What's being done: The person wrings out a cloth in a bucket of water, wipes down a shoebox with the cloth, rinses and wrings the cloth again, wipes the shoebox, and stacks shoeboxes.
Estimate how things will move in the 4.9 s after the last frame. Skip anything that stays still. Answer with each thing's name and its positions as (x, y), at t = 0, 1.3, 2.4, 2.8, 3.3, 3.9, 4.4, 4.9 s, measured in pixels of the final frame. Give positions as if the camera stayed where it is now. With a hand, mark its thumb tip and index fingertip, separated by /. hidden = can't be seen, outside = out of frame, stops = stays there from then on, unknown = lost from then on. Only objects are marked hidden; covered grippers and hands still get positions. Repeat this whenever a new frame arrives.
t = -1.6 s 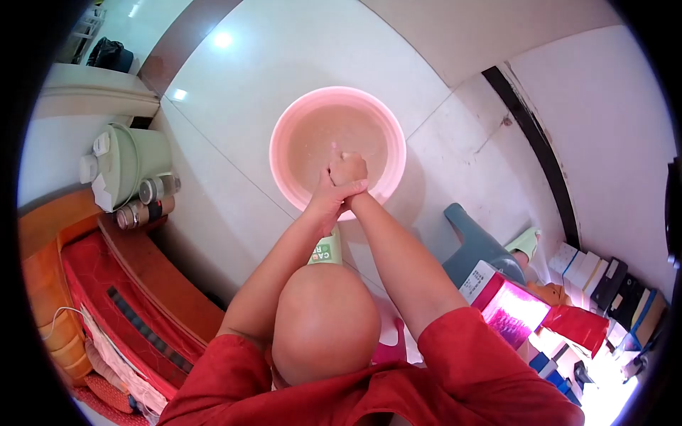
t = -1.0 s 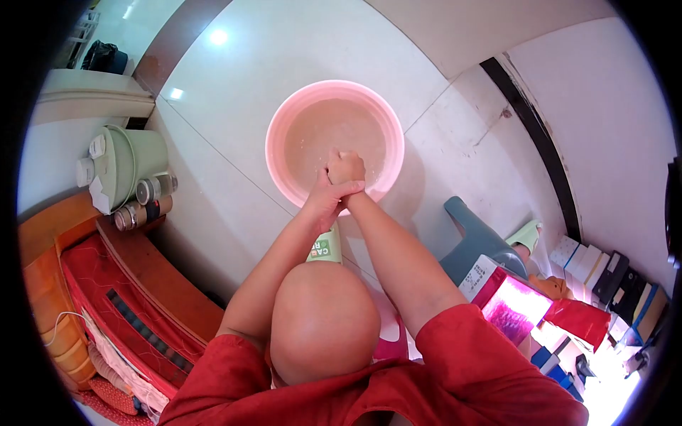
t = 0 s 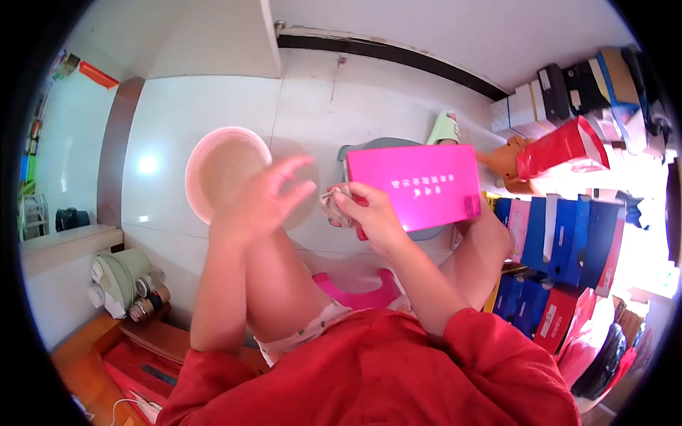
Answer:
beige cloth: (337, 208) (388, 259) (393, 251) (393, 264) (412, 259) (474, 235) (524, 250) (521, 219)
white shoebox with pink lid: (413, 190) (413, 190) (413, 190) (413, 190) (413, 190) (447, 177) (466, 219) (457, 207)
left hand: (308, 187)/(310, 162) (376, 260)/(379, 251) (382, 254)/(379, 250) (385, 262)/(378, 252) (367, 214)/(336, 201) (436, 255)/(405, 169) (446, 273)/(475, 215) (442, 269)/(456, 207)
right hand: (334, 194)/(329, 192) (398, 269)/(393, 259) (403, 265)/(398, 238) (400, 265)/(405, 232) (414, 255)/(410, 249) (487, 243)/(491, 220) (531, 248)/(539, 223) (512, 234)/(529, 213)

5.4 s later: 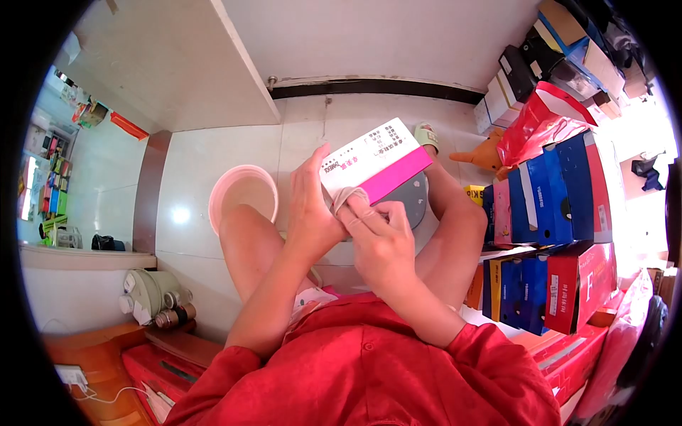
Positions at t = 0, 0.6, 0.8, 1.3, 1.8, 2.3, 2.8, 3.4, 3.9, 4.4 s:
beige cloth: (347, 198) (350, 202) (375, 187) (356, 199) (387, 177) (429, 164) (370, 189) (454, 206) (461, 190) (418, 202)
white shoebox with pink lid: (374, 167) (377, 169) (378, 171) (377, 171) (380, 173) (368, 174) (361, 137) (387, 190) (384, 190) (381, 192)
left hand: (361, 206)/(326, 147) (363, 209)/(327, 148) (363, 215)/(330, 148) (362, 213)/(328, 147) (359, 218)/(332, 148) (324, 199)/(338, 133) (358, 175)/(308, 146) (354, 231)/(337, 168) (353, 216)/(330, 157) (348, 216)/(337, 175)
right hand: (361, 229)/(347, 207) (368, 233)/(352, 209) (387, 221)/(374, 195) (372, 228)/(357, 208) (400, 211)/(385, 189) (429, 172)/(423, 145) (375, 199)/(362, 179) (461, 204)/(460, 190) (453, 202)/(464, 171) (406, 209)/(425, 182)

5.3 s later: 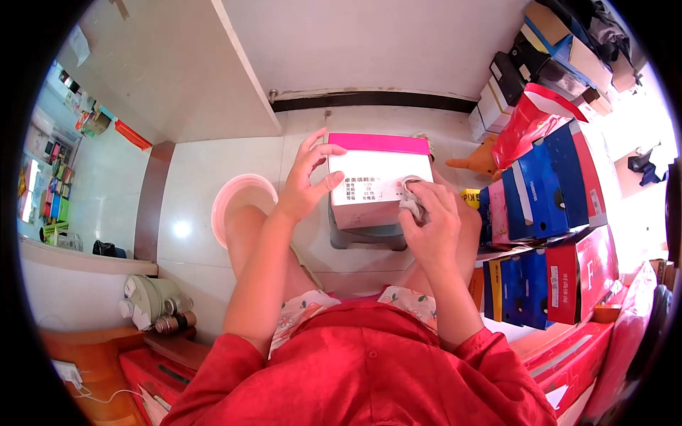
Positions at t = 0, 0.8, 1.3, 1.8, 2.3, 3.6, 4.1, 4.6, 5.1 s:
beige cloth: (411, 198) (418, 189) (363, 162) (337, 193) (329, 184) (338, 177) (367, 161) (353, 171) (359, 170)
left hand: (345, 181)/(339, 148) (351, 231)/(342, 155) (353, 223)/(338, 156) (351, 216)/(336, 153) (350, 216)/(334, 150) (348, 215)/(331, 148) (350, 216)/(335, 153) (354, 197)/(345, 130) (356, 204)/(352, 142)
right hand: (409, 209)/(411, 186) (428, 187)/(429, 179) (373, 187)/(365, 158) (355, 223)/(339, 205) (347, 215)/(331, 189) (335, 187)/(342, 173) (368, 165)/(365, 147) (359, 191)/(354, 168) (363, 192)/(360, 164)

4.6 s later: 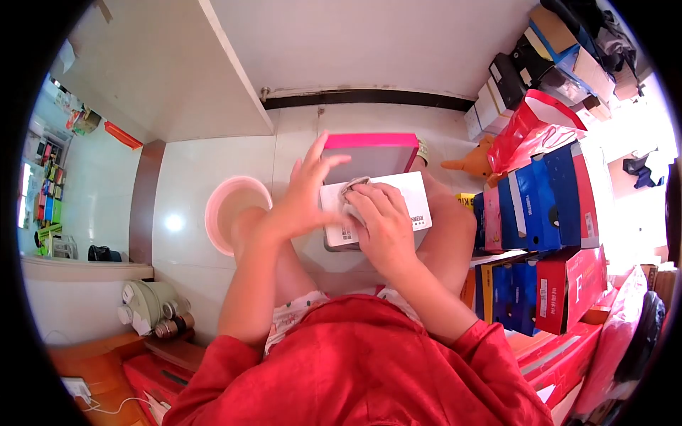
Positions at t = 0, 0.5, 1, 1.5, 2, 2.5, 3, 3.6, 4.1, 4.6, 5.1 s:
beige cloth: (353, 198) (358, 198) (398, 187) (363, 194) (382, 195) (422, 174) (417, 174) (416, 177) (387, 204) (424, 187) (413, 220)
left hand: (353, 225)/(344, 154) (356, 232)/(351, 166) (361, 221)/(351, 172) (364, 237)/(363, 172) (372, 243)/(360, 171) (369, 235)/(360, 173) stops
right hand: (358, 218)/(353, 196) (362, 219)/(360, 193) (402, 206)/(399, 182) (370, 213)/(363, 190) (392, 215)/(383, 192) (425, 193)/(423, 169) (424, 193)/(420, 169) (419, 195)/(414, 171) (399, 222)/(390, 200) (429, 205)/(421, 182) (419, 236)/(415, 213)

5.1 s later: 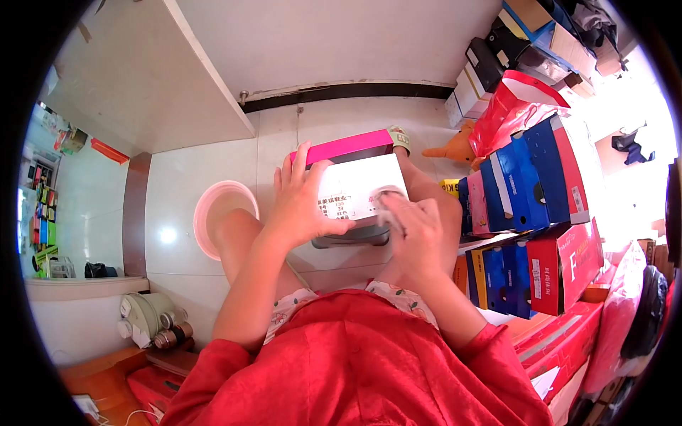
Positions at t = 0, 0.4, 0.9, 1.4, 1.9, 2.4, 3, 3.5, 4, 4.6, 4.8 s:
beige cloth: (386, 206) (399, 200) (345, 210) (342, 192) (336, 183) (379, 190) (376, 194) (317, 202) (395, 174) (383, 144) (430, 154)
left hand: (345, 225)/(328, 164) (341, 225)/(327, 163) (333, 226)/(326, 164) (332, 225)/(325, 163) (334, 226)/(326, 163) (335, 224)/(326, 165) (319, 251)/(323, 166) (311, 238)/(322, 167) stops
right hand: (394, 222)/(386, 199) (404, 218)/(392, 193) (356, 226)/(344, 206) (357, 210)/(342, 187) (348, 196)/(337, 176) (386, 204)/(379, 183) (387, 209)/(375, 186) (333, 219)/(318, 198) (406, 186)/(396, 162) (401, 155)/(390, 132) (427, 165)/(428, 142)

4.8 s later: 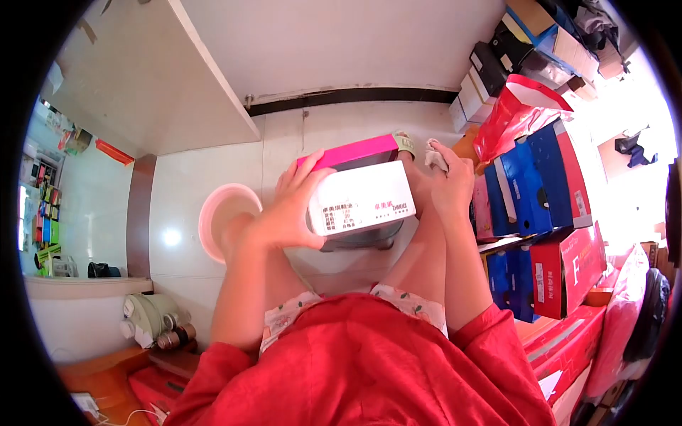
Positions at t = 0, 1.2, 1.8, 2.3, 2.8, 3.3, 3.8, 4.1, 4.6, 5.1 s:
beige cloth: (435, 157) (411, 203) (356, 239) (331, 255) (324, 254) (328, 252) (326, 254) (337, 244) (327, 219) (307, 222)
left hand: (321, 236)/(333, 171) (286, 201)/(292, 205) (337, 240)/(336, 234) (308, 247)/(312, 239) (309, 250)/(308, 247) (295, 237)/(299, 242) (301, 246)/(306, 247) (285, 236)/(289, 229) (294, 224)/(287, 217) (288, 218)/(298, 210)
right hand: (433, 167)/(434, 145) (421, 198)/(416, 184) (358, 239)/(353, 218) (357, 259)/(346, 244) (352, 257)/(353, 250) (352, 245)/(352, 243) (348, 243)/(343, 240) (336, 249)/(336, 236) (339, 239)/(323, 218) (314, 239)/(300, 221)

